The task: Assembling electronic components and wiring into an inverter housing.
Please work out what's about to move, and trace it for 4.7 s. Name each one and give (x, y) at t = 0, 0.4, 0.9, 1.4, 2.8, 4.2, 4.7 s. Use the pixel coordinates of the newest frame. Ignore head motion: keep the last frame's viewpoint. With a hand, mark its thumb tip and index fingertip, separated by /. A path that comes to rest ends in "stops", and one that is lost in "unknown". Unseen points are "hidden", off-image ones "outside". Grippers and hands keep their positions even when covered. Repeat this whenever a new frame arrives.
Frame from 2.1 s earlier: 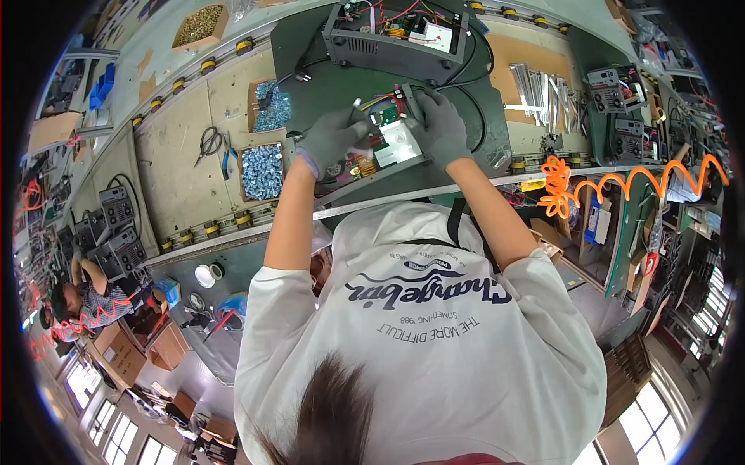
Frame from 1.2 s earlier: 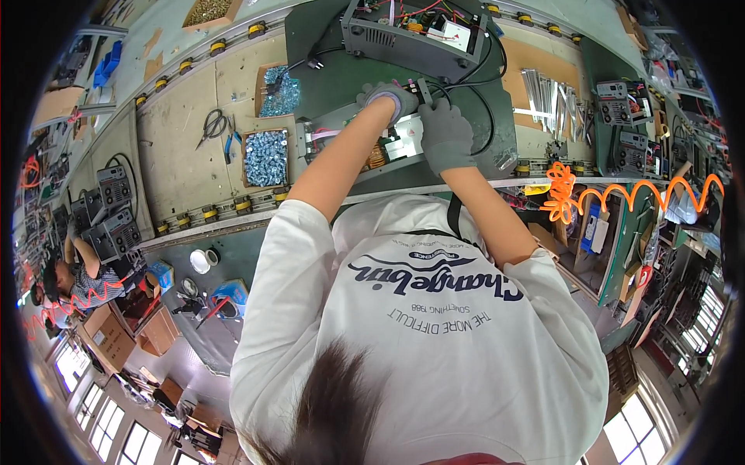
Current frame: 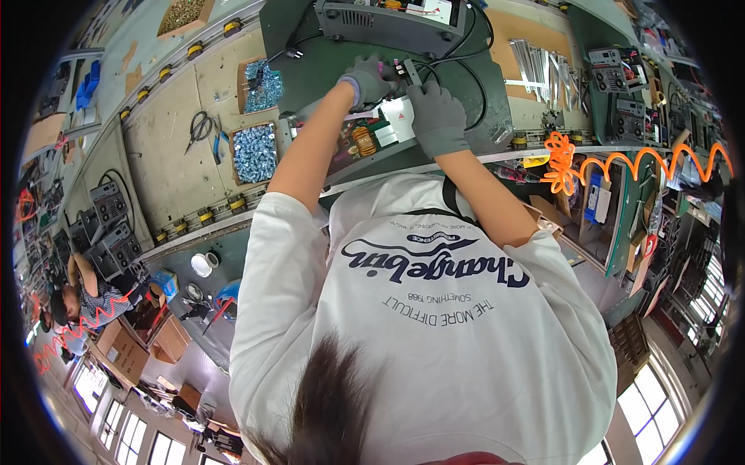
open gray inverter housing with green circuit board and copper coil: (359, 126) (357, 124) (363, 140) (368, 149) stops
left hand: (394, 87)/(390, 75) (358, 72)/(361, 66) (396, 90)/(400, 73) (385, 109)/(386, 92) (383, 108)/(384, 97) (395, 112)/(389, 100) (392, 109)/(391, 98)
right hand: (420, 105)/(415, 93) (412, 97)/(419, 68) (422, 115)/(433, 79) (425, 123)/(436, 89) (409, 120)/(401, 113) (408, 111)/(413, 106) (414, 118)/(408, 109)

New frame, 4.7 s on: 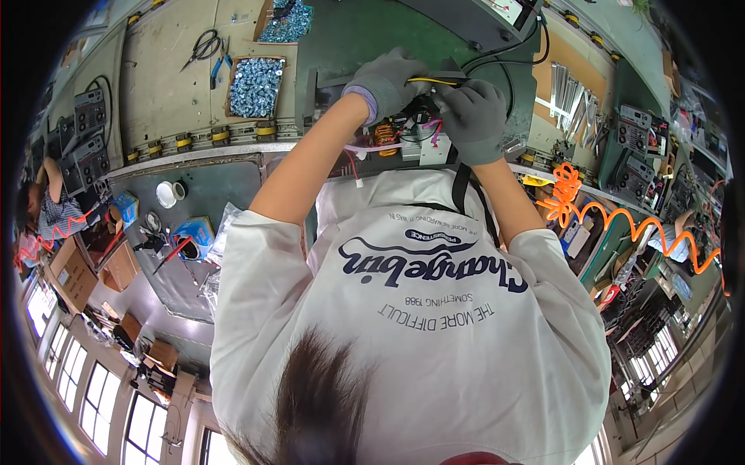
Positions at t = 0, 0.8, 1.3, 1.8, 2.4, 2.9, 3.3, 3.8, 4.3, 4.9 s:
open gray inverter housing with green circuit board and copper coil: (384, 119) (382, 118) (386, 116) (384, 87) (381, 86) stops
left hand: (421, 83)/(423, 71) (422, 73)/(424, 60) (423, 65)/(424, 52) (406, 42)/(401, 32) (367, 97)/(356, 84) (350, 95)/(350, 92) (321, 95)/(322, 80) (307, 97)/(308, 73) stops
right hand: (443, 100)/(441, 89) (437, 98)/(443, 97) (444, 90)/(442, 87) (415, 80)/(433, 74) (411, 65)/(426, 64) (387, 85)/(376, 86) (352, 74)/(349, 60) (340, 77)/(334, 75) (336, 80)/(333, 76) (339, 82)/(338, 78)

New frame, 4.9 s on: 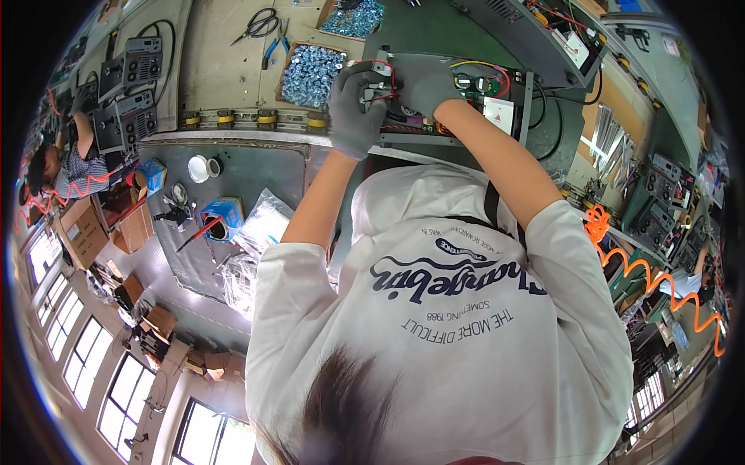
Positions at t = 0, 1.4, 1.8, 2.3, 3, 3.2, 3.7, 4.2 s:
left hand: (378, 100)/(378, 80) (388, 103)/(390, 86) (395, 100)/(392, 83) (366, 95)/(353, 86) (368, 93)/(365, 84) (372, 93)/(365, 85) (384, 101)/(363, 81) (391, 78)/(381, 68)
right hand: (403, 88)/(402, 83) (418, 80)/(414, 76) (407, 102)/(408, 93) (403, 86)/(400, 76) (402, 91)/(398, 83) (403, 92)/(398, 87) (407, 71)/(402, 60) (412, 78)/(406, 68)

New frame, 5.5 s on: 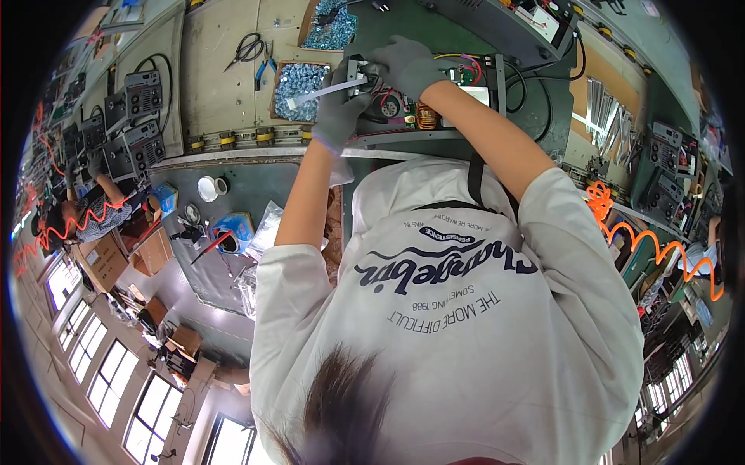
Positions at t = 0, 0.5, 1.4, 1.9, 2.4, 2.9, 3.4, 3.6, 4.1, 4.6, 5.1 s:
left hand: (363, 95)/(352, 63) (314, 115)/(318, 105) (352, 104)/(331, 99) (357, 102)/(341, 94) (357, 102)/(339, 93) (354, 101)/(340, 94) (411, 85)/(411, 79) (403, 90)/(395, 86) (405, 91)/(403, 85) (396, 101)/(388, 94) (395, 103)/(384, 96)
right hand: (377, 67)/(376, 58) (368, 137)/(368, 126) (368, 93)/(373, 88) (369, 94)/(371, 94) (367, 94)/(369, 89) (367, 95)/(367, 87) (463, 73)/(458, 60) (457, 80)/(453, 67) (427, 96)/(421, 79) (471, 85)/(471, 70) (476, 88)/(474, 71)

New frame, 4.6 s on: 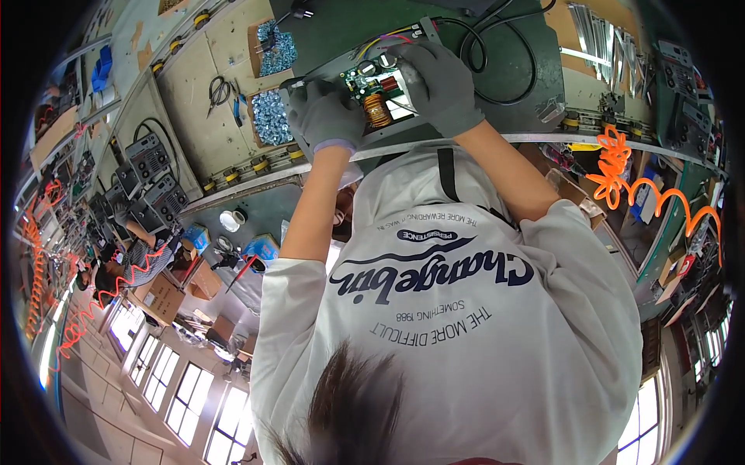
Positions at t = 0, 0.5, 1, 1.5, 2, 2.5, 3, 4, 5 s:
left hand: (350, 104)/(343, 98) (351, 105)/(342, 101) (351, 107)/(344, 103) (350, 106)/(344, 100) (352, 104)/(344, 98) (352, 105)/(342, 101) (390, 109)/(388, 93) (297, 109)/(287, 101) (310, 106)/(291, 99)
right hand: (403, 67)/(397, 51) (408, 68)/(397, 51) (407, 73)/(395, 54) (407, 70)/(397, 56) (404, 73)/(394, 57) (403, 74)/(395, 57) (423, 73)/(415, 62) (337, 72)/(317, 61) (320, 76)/(314, 68)

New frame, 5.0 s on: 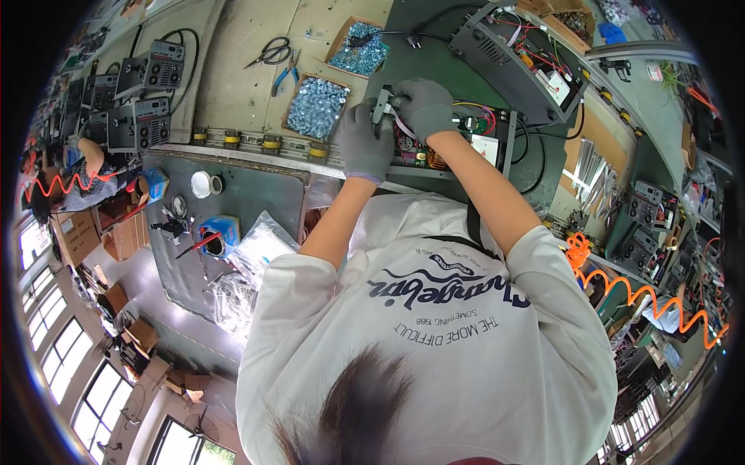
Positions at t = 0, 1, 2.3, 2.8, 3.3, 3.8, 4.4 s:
left hand: (386, 119)/(372, 102) (389, 123)/(370, 102) (459, 85)/(453, 81) (448, 110)/(438, 101) (463, 107)/(455, 97) (475, 116)/(467, 99) (471, 85)/(469, 78)
right hand: (399, 100)/(397, 90) (392, 94)/(377, 89) (474, 100)/(474, 94) (496, 104)/(499, 95) (501, 112)/(504, 105) (471, 118)/(480, 105) (500, 141)/(510, 131)

